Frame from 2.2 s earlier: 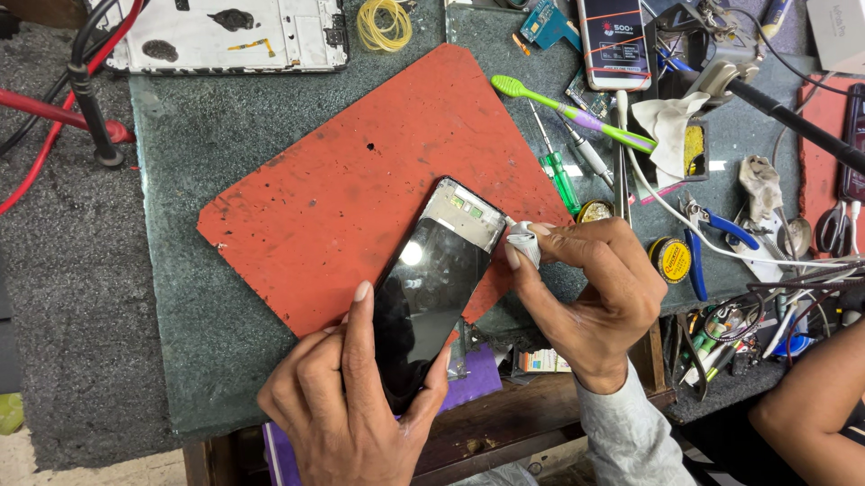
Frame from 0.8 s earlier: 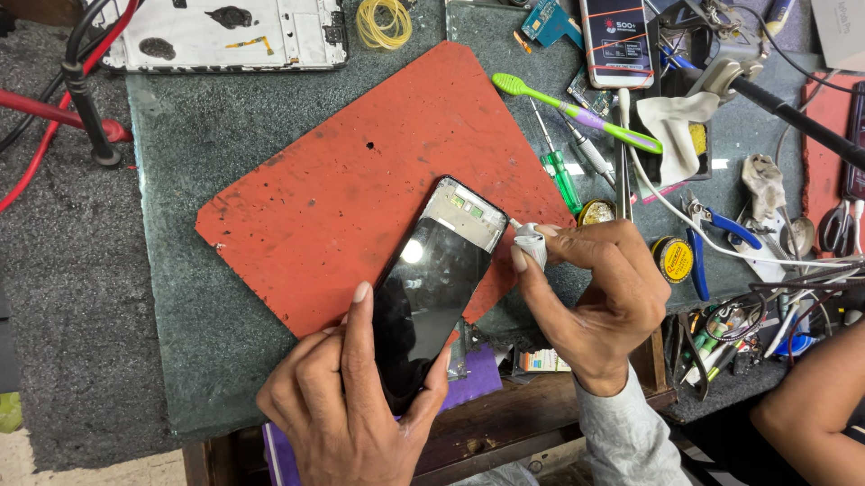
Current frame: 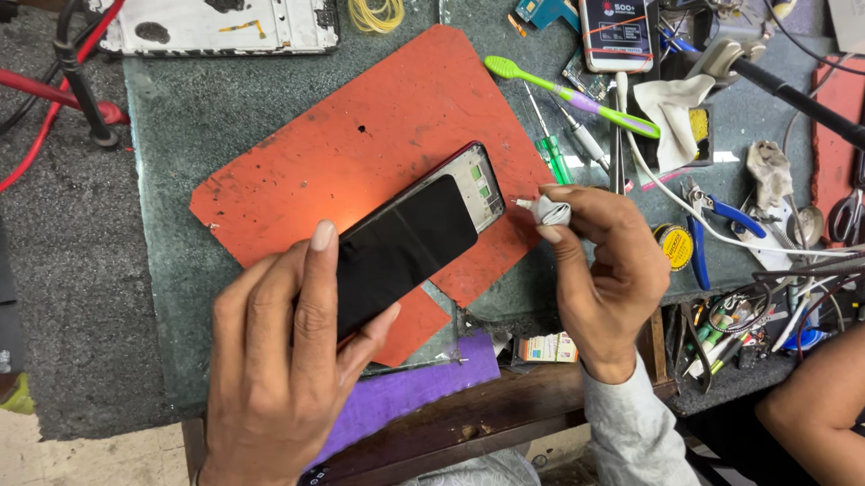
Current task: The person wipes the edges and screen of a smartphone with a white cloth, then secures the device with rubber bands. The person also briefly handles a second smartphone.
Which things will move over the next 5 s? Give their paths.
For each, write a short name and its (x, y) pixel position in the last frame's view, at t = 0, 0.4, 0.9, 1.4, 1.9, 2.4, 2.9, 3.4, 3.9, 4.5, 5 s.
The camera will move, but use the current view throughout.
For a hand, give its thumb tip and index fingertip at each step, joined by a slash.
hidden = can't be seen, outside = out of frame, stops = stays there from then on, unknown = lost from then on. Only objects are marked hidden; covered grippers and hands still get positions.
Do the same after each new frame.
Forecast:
crumpled white glue tube: (549, 211) (539, 221) (535, 224) (535, 224) (527, 228) (522, 233) (516, 238) (512, 243) (510, 244) (516, 245) (524, 236)
left hand: (388, 299)/(319, 227) (389, 300)/(323, 243) (388, 307)/(325, 252) (388, 305)/(327, 256) (386, 306)/(329, 258) (389, 307)/(333, 261) (389, 307)/(337, 264) (389, 309)/(337, 267) (387, 315)/(339, 267) (391, 308)/(341, 270) (391, 309)/(331, 263)
right hand: (548, 219)/(568, 197) (539, 223)/(551, 203) (538, 225)/(545, 208) (539, 223)/(545, 206) (535, 226)/(540, 209) (534, 230)/(535, 213) (530, 235)/(531, 218) (524, 238)/(524, 222) (525, 240)/(524, 224) (538, 241)/(530, 223) (538, 231)/(542, 217)

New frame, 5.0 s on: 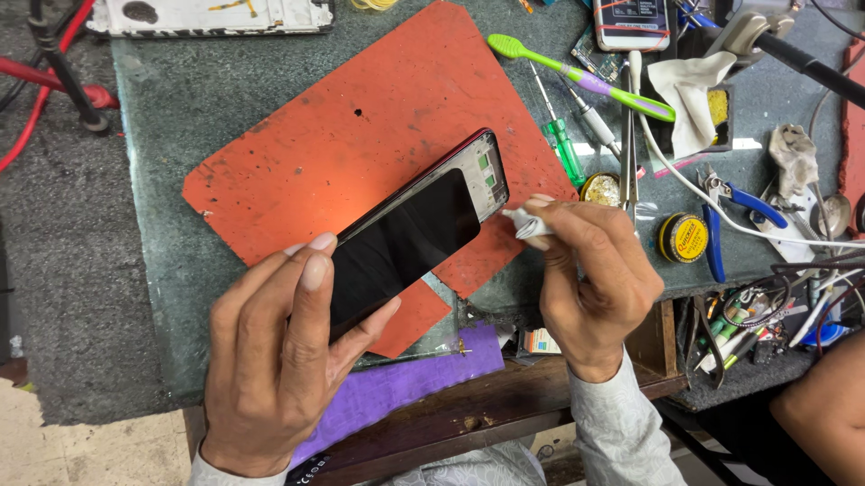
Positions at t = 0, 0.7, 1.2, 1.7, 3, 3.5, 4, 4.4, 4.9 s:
crumpled white glue tube: (528, 224) (534, 207) (341, 238) (320, 241) (343, 224) (344, 221) (349, 219) (338, 228) (359, 215)
black phone screen panel: (396, 247) (383, 247) (364, 199) (351, 197) (339, 260) (344, 258) (347, 257) (347, 264) (349, 252)
open smartphone body with red rim: (411, 219) (405, 211) (374, 186) stops
left hand: (389, 298)/(321, 250) (388, 321)/(353, 264) (361, 323)/(335, 274) (335, 317)/(325, 287) (342, 320)/(322, 285) (345, 320)/(325, 283) (348, 323)/(328, 283) stops
right hand: (544, 219)/(547, 205) (527, 206)/(544, 197) (352, 246)/(344, 214) (334, 243)/(320, 215) (363, 231)/(350, 206) (361, 225)/(347, 200) (362, 226)/(352, 198) (356, 226)/(341, 204) (379, 218)/(364, 192)

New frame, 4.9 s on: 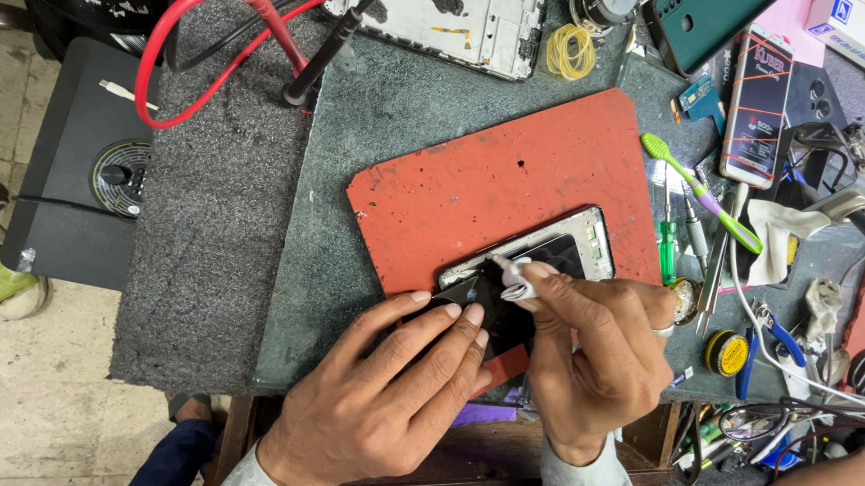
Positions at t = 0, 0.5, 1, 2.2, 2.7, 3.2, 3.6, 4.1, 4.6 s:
crumpled white glue tube: (515, 279) (519, 275) (535, 270) (562, 256) (554, 262) (577, 252) (586, 249) (591, 246) (601, 245)
black phone screen panel: (500, 313) (499, 308) (503, 302) (512, 297) (511, 298) (516, 294) stops
right hand: (525, 285)/(540, 266) (530, 282)/(544, 265) (547, 279)/(559, 261) (572, 265)/(586, 246) (563, 271)/(582, 254) (578, 260)/(602, 243) (588, 252)/(608, 240) (590, 252)/(615, 235) (605, 250)/(626, 241)

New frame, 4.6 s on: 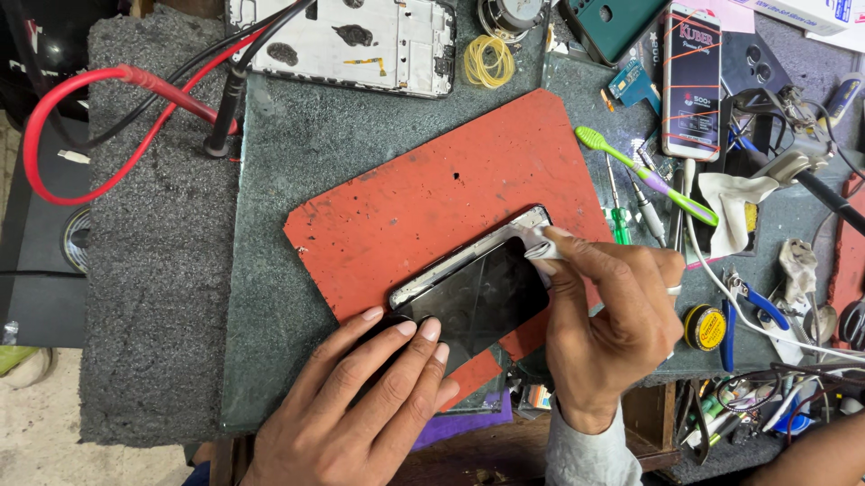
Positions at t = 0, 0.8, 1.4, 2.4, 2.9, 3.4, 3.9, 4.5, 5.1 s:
crumpled white glue tube: (538, 244) (670, 282) (571, 373) (429, 329) (428, 319) (427, 322) stops
black phone screen panel: (470, 301) (481, 336) (481, 314) (448, 298) (445, 296) (449, 294) stops
left hand: (458, 397)/(442, 351) (440, 400)/(421, 308) (435, 364)/(417, 259) (422, 319)/(376, 218) stops
right hand: (545, 248)/(558, 238) (665, 294)/(687, 284) (573, 379)/(589, 362) (437, 335)/(443, 325) (435, 326)/(445, 314) stops

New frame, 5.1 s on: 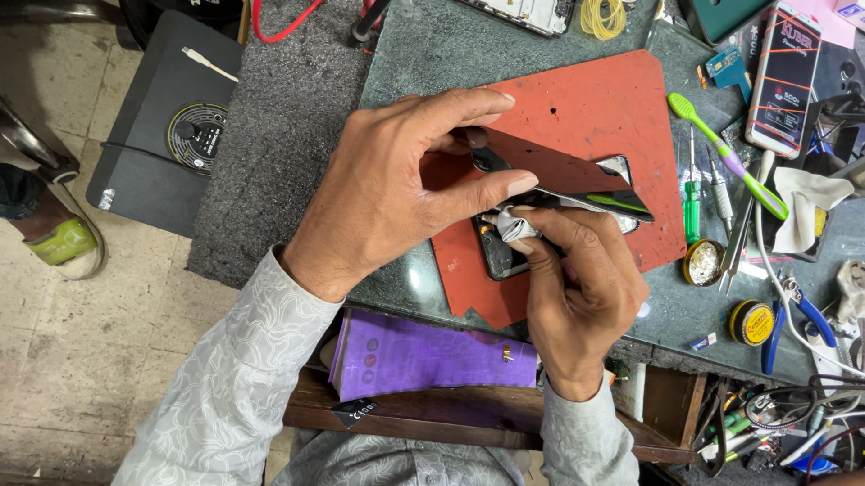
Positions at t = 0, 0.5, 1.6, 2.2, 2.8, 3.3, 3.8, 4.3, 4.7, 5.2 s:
crumpled white glue tube: (514, 225) (519, 234) (519, 242) (520, 249) (520, 255) (522, 261) (522, 263) (524, 262) (524, 269) (524, 276)
right hand: (518, 229)/(531, 211) (525, 238)/(533, 222) (521, 243)/(533, 228) (525, 249)/(536, 235) (523, 254)/(535, 241) (523, 260)/(538, 245) (525, 264)/(537, 249) (528, 263)/(540, 250) (528, 267)/(538, 254) (532, 274)/(539, 260)

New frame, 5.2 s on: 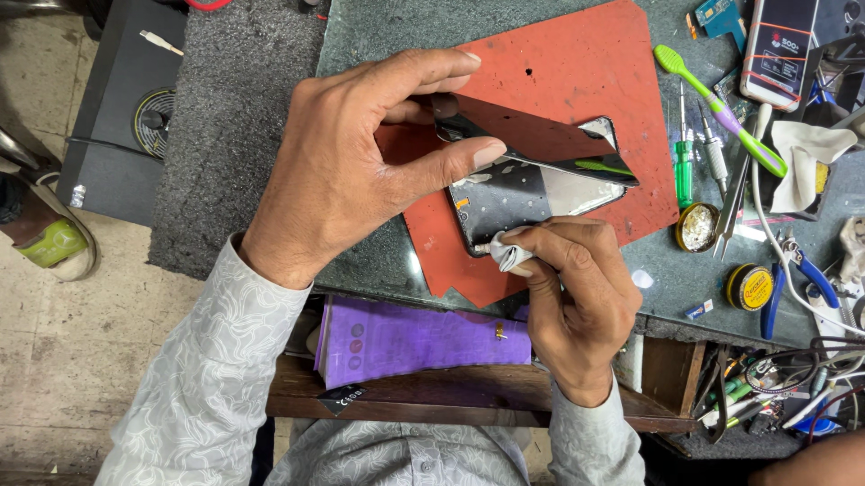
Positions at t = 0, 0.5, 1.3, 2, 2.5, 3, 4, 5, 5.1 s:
crumpled white glue tube: (508, 251) (514, 257) (524, 239) (514, 241) (517, 239) (513, 242) (527, 238) stops
left hand: (492, 162)/(471, 66) (493, 159)/(468, 73) (496, 160)/(467, 82) stops
right hand: (517, 248)/(522, 233) (535, 253)/(527, 234) (526, 248)/(524, 224) (512, 245)/(514, 221) (519, 243)/(519, 221) (516, 246)/(517, 220) (530, 240)/(533, 218) stops

